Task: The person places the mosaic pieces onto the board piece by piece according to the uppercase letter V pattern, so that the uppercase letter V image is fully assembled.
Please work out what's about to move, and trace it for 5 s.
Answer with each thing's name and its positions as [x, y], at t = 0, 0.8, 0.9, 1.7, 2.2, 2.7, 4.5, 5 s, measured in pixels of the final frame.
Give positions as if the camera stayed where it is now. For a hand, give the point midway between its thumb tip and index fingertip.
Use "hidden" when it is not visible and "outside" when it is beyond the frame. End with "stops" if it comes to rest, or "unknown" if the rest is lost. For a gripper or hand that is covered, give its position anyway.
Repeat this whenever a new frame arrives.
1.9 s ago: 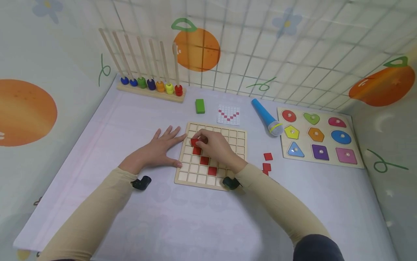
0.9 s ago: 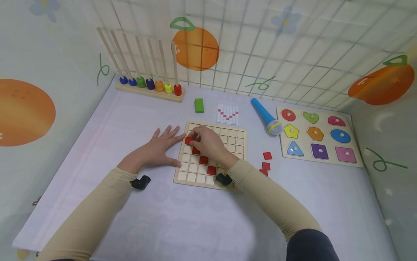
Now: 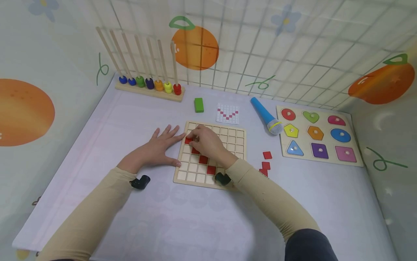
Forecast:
right hand: [187, 141] [189, 140] [190, 140] [202, 150] [215, 155] [228, 159] [260, 173] [260, 173]

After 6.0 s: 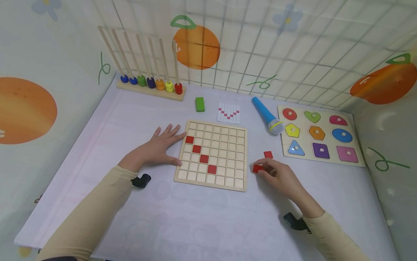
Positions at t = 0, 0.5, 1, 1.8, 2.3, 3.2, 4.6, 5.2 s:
red square mosaic tile: [257, 168] [250, 166] [239, 165] [227, 162] [223, 161] stops
right hand: [255, 169] [249, 166] [239, 164] [226, 163] [222, 162] [220, 163] [221, 162] [230, 163]

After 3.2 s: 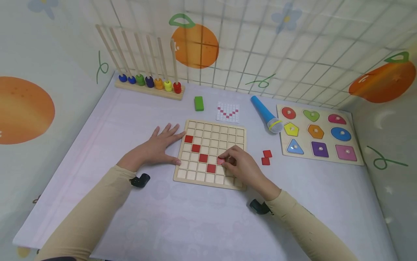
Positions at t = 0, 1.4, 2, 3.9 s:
right hand: [220, 162] [221, 161] [229, 162] [259, 164]

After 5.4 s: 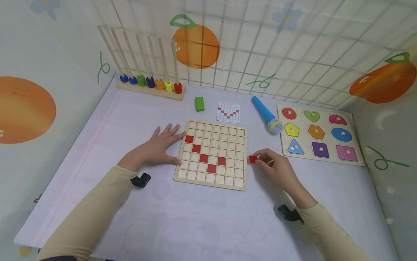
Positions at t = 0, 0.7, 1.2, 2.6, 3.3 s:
red square mosaic tile: [253, 159] [242, 157] [235, 155] [231, 154] [231, 154]
right hand: [254, 158] [243, 157] [234, 155] [228, 154] [229, 152]

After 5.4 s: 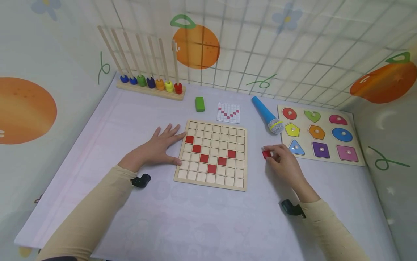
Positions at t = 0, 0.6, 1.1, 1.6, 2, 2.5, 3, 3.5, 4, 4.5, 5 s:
red square mosaic tile: [267, 154] [264, 156] [263, 156] [258, 154] [252, 151] [244, 149] [241, 148] stops
right hand: [264, 154] [262, 157] [262, 157] [258, 154] [252, 151] [244, 148] [242, 147] stops

